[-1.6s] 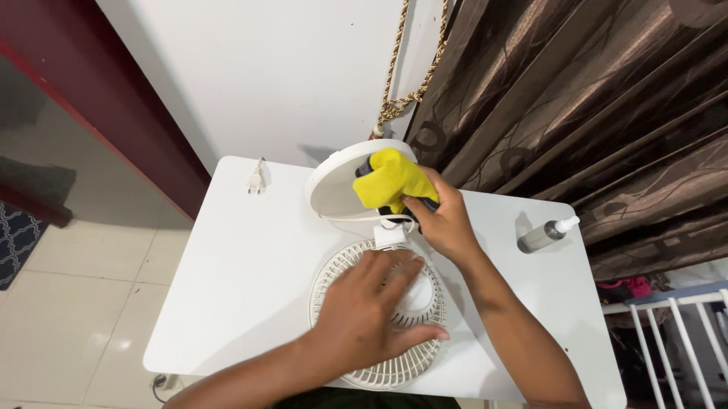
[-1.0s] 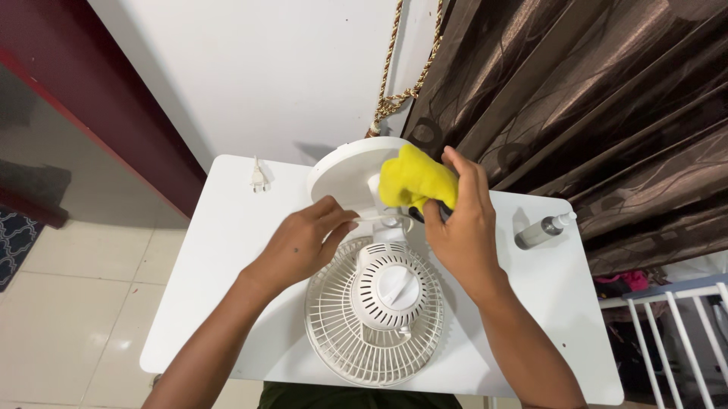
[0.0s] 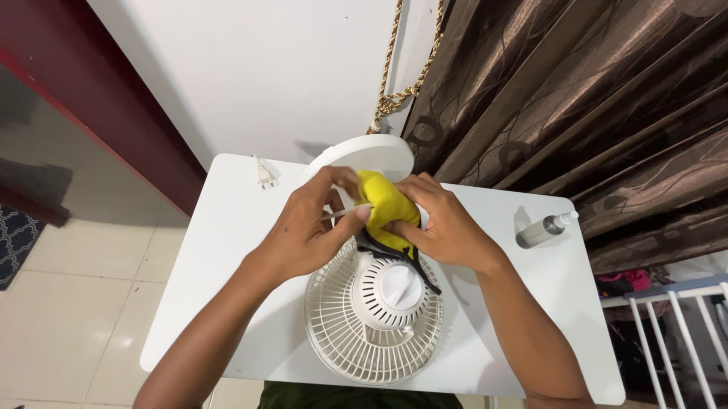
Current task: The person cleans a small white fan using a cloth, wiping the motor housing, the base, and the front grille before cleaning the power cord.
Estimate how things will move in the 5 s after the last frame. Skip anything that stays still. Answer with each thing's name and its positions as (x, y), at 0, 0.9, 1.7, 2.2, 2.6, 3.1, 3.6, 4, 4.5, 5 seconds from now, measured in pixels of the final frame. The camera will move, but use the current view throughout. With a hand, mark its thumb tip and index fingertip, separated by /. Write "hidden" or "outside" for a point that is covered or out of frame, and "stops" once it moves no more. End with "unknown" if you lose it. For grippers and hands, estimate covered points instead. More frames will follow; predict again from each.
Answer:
yellow and grey cloth: (387, 210) (361, 220) (332, 233) (358, 215) (313, 212) (355, 208) (283, 191) (278, 198) (353, 223) (307, 211)
white power cord with plug: (344, 212) (402, 207) (383, 214) (415, 214) (385, 204) (411, 212) (389, 190) (374, 199) (391, 213) (398, 197)
left hand: (370, 211)/(359, 185) (347, 234)/(357, 190) (316, 249)/(330, 206) (338, 239)/(352, 191) (300, 235)/(306, 194) (330, 240)/(344, 190) (275, 204)/(277, 170) (270, 210)/(272, 178) (338, 249)/(346, 200) (298, 230)/(301, 194)
right hand: (388, 231)/(383, 196) (397, 225)/(383, 194) (397, 220)/(396, 203) (390, 214)/(397, 212) (417, 213)/(413, 205) (389, 214)/(373, 203) (464, 196)/(446, 198) (428, 226)/(407, 190) (391, 222)/(383, 215) (444, 194)/(435, 202)

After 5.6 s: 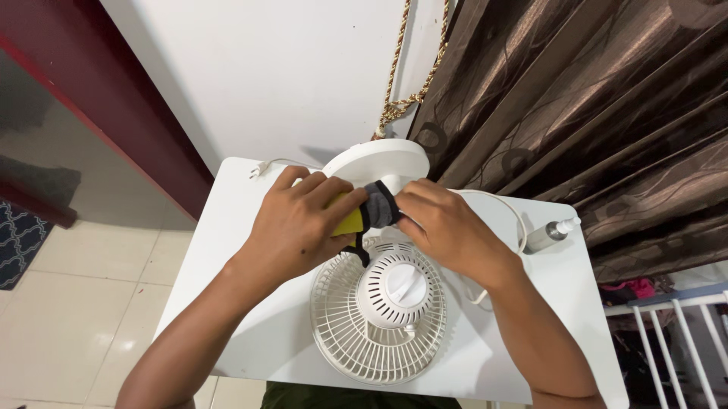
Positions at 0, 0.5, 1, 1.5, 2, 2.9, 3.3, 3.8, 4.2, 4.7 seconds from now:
yellow and grey cloth: (366, 211) (338, 205) (342, 204) (357, 205) (320, 208) (352, 217) (345, 211) (369, 165) (374, 162) (352, 153)
white power cord with plug: (506, 206) (417, 191) (417, 197) (411, 196) (421, 180) (399, 188) (417, 167) (462, 145) (440, 150) (466, 143)
left hand: (349, 238)/(362, 192) (329, 221)/(336, 185) (330, 226)/(340, 185) (344, 228)/(355, 185) (312, 226)/(316, 190) (340, 235)/(347, 196) (338, 218)/(349, 197) (353, 157)/(372, 143) (364, 159)/(372, 143) (327, 129)/(385, 141)
right hand: (398, 223)/(396, 205) (455, 194)/(452, 182) (434, 212)/(431, 178) (426, 202)/(419, 187) (458, 199)/(457, 182) (413, 191)/(406, 178) (448, 171)/(441, 158) (386, 245)/(405, 216) (414, 201)/(414, 185) (542, 159)/(534, 149)

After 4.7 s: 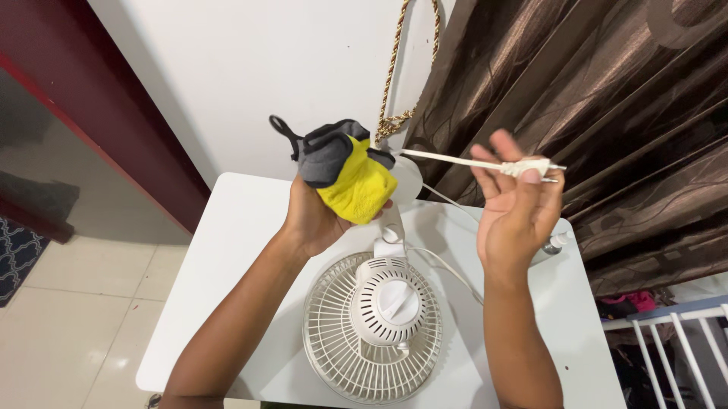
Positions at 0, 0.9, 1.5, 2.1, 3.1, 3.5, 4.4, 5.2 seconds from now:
yellow and grey cloth: (345, 170) (382, 198) (367, 203) (377, 201) (369, 188) (369, 199) (363, 192) (368, 190)
white power cord with plug: (455, 160) (437, 171) (447, 191) (435, 182) (439, 180) (450, 187) (451, 185) (452, 193)
left hand: (320, 147)/(377, 159) (366, 191)/(385, 201) (352, 173)/(377, 187) (366, 182)/(385, 211) (343, 178)/(370, 182) (370, 205)/(374, 190) (367, 200)/(369, 191) (363, 180)/(376, 195)
right hand: (529, 176)/(521, 166) (411, 198)/(401, 208) (401, 221)/(382, 204) (411, 216)/(406, 212) (409, 205)/(406, 183) (397, 218)/(397, 203) (391, 219)/(391, 205) (390, 209)/(381, 192)

